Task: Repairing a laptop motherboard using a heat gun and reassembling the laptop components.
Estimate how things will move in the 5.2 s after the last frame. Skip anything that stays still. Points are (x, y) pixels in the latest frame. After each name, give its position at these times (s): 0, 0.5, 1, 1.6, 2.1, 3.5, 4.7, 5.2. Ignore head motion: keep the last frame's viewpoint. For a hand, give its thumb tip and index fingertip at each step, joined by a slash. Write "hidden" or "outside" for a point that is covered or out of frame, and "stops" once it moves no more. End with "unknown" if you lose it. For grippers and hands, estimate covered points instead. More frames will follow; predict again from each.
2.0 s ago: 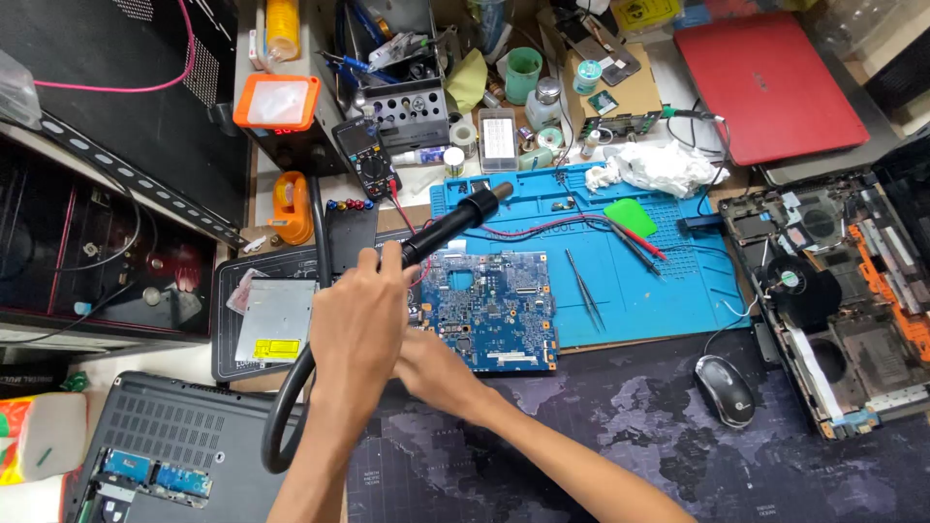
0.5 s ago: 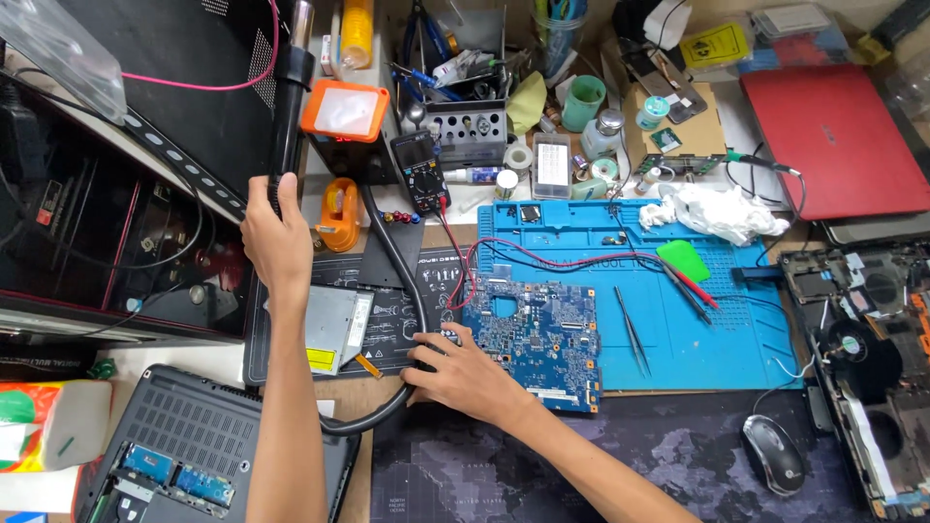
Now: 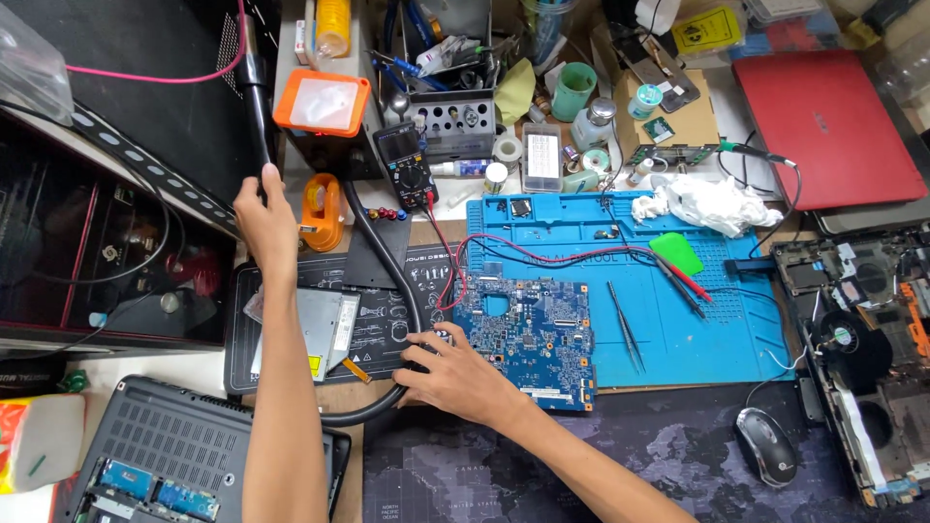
metal tweezers: (623, 324) (623, 324) (623, 324) (623, 324) (623, 318) (641, 288) (502, 124) (489, 126)
left hand: (268, 166)/(278, 185) (272, 166)/(285, 184) (291, 221)/(254, 193) (445, 298)/(453, 282) (456, 314)/(458, 296) (466, 322)/(468, 317) (456, 316)/(460, 303) (457, 315)/(460, 303)
right hand: (397, 402)/(403, 379) (384, 402)/(397, 382) (393, 401)/(393, 398) (558, 349)/(551, 336) (622, 333)/(627, 320) (651, 279)/(660, 270) (492, 130)/(495, 109) (489, 131)/(487, 121)

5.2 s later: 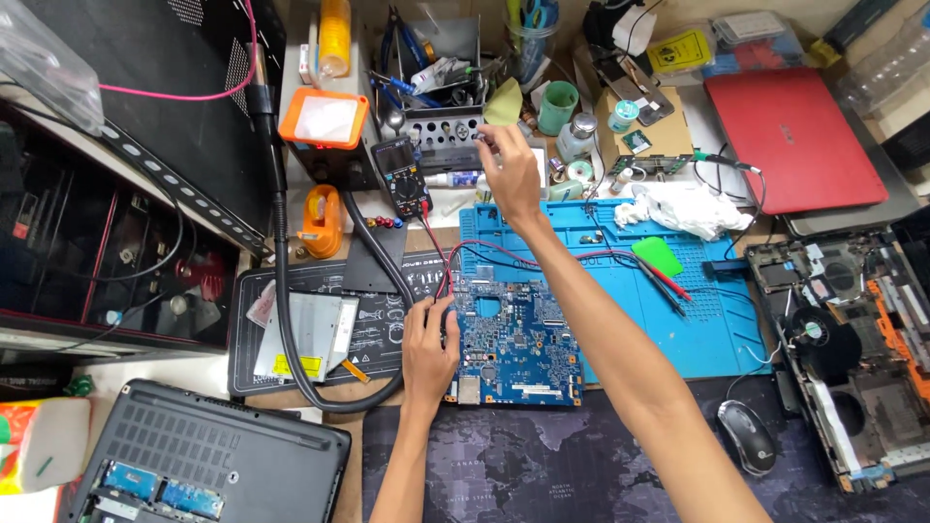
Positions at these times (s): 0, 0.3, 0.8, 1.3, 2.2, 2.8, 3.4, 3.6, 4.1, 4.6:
small wad of white tissue: (631, 214) (631, 214) (631, 214) (629, 211) (559, 309) (554, 307) (511, 298) (506, 304) stops
right hand: (478, 141)/(475, 131) (478, 147)/(478, 127) (580, 230)/(578, 224) (623, 229)/(617, 220) (558, 316)/(556, 306) (555, 309)/(550, 307) (511, 297)/(508, 296) (508, 305)/(506, 305) stops

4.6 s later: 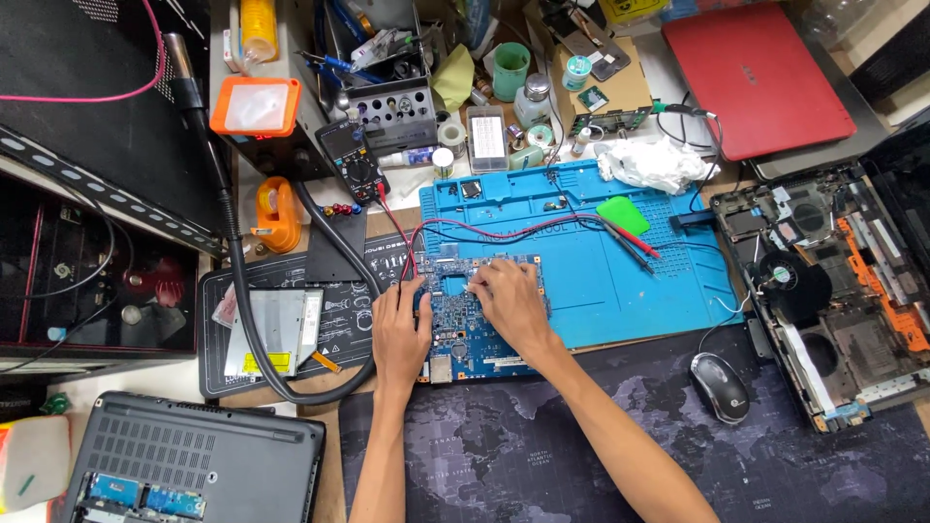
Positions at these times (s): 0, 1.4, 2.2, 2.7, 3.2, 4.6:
right hand: (472, 286)/(473, 288) (487, 275)/(486, 275) (478, 289)/(476, 288) stops

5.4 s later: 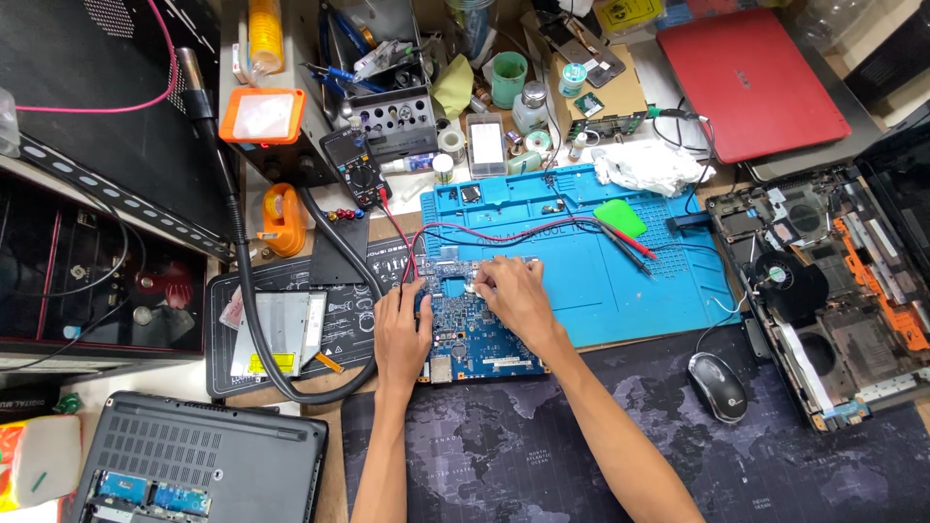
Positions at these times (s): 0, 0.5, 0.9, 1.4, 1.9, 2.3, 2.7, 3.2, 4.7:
small wad of white tissue: (471, 286) (471, 286) (473, 285) (472, 286) (472, 287) (472, 286) (537, 228) (588, 210) (579, 198)
left hand: (427, 297)/(425, 283) (428, 298)/(425, 284) (428, 298)/(426, 284) (428, 297)/(425, 283) (428, 297)/(425, 283) (427, 297)/(425, 283) (427, 297)/(425, 283) (428, 298)/(426, 284) (421, 311)/(427, 308)
right hand: (480, 289)/(480, 291) (479, 288)/(479, 290) (481, 287)/(481, 290) (480, 288)/(480, 290) (479, 289)/(481, 292) (480, 287)/(481, 289) (534, 227)/(536, 224) (594, 208)/(593, 204) (543, 275)/(536, 265)

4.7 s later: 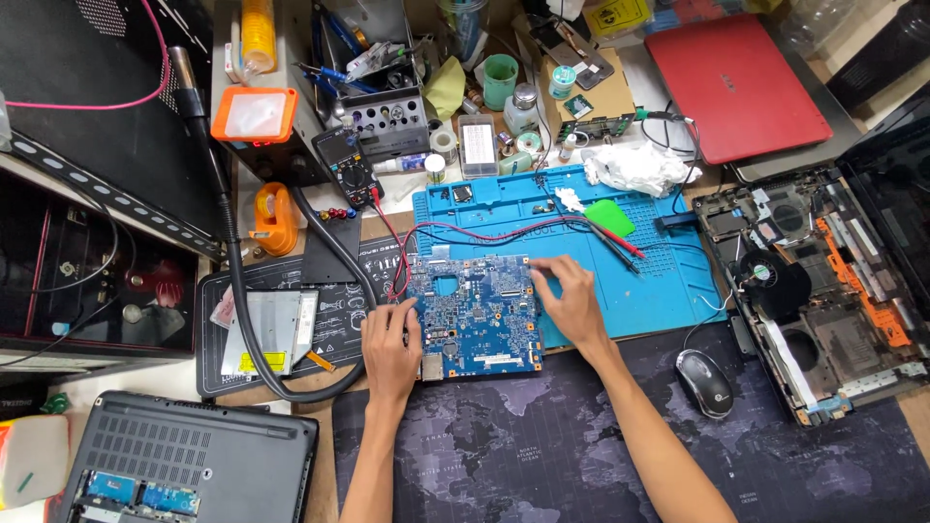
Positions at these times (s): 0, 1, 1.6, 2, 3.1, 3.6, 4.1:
red and black multimeter probes: (616, 244) (616, 244) (616, 244) (616, 244) (606, 242) (584, 201) (554, 202)
left hand: (412, 309)/(418, 306) (421, 318)/(426, 313) (422, 319)/(428, 319) (418, 317)/(427, 317) (410, 274)/(399, 265) (401, 263)/(394, 247) (483, 269)/(443, 187)
right hand: (533, 274)/(526, 265) (541, 270)/(539, 276) (545, 268)/(540, 276) (553, 264)/(551, 255) (600, 247)/(602, 245) (592, 215)/(583, 207) (572, 235)/(560, 219)

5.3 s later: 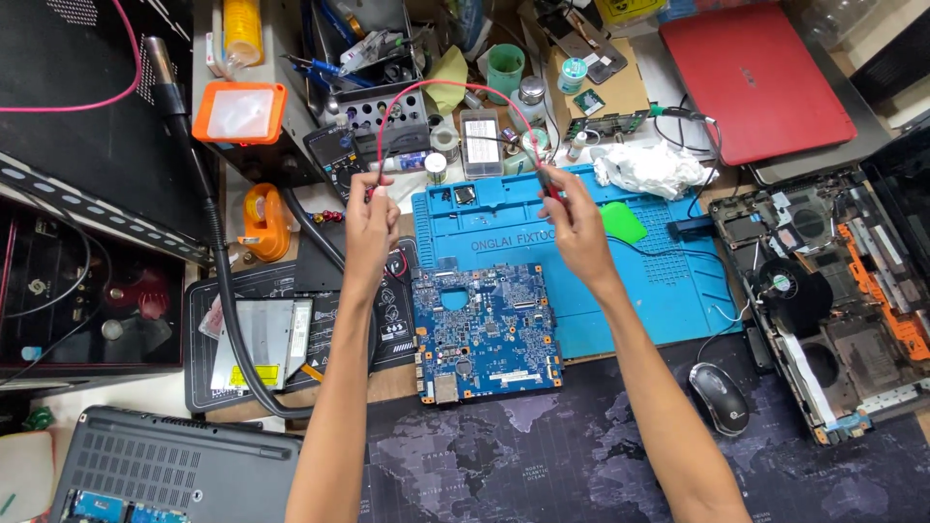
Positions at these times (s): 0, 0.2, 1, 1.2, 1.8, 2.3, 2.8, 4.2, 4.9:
red and black multimeter probes: (549, 186) (534, 205) (540, 220) (541, 221) (543, 230) (537, 218) (541, 222) (560, 227) (560, 227)
left hand: (383, 192)/(394, 182) (389, 202)/(400, 197) (375, 195)/(389, 177) (369, 195)/(383, 174) (362, 220)/(367, 204) (367, 200)/(371, 184) (392, 212)/(391, 205) (435, 301)/(426, 282) (433, 300)/(427, 285)
right hand: (548, 197)/(540, 162) (538, 212)/(518, 188) (550, 230)/(527, 208) (550, 233)/(527, 212) (562, 240)/(532, 227) (551, 228)/(524, 207) (548, 230)/(526, 215) (552, 255)/(538, 247) (552, 270)/(539, 262)

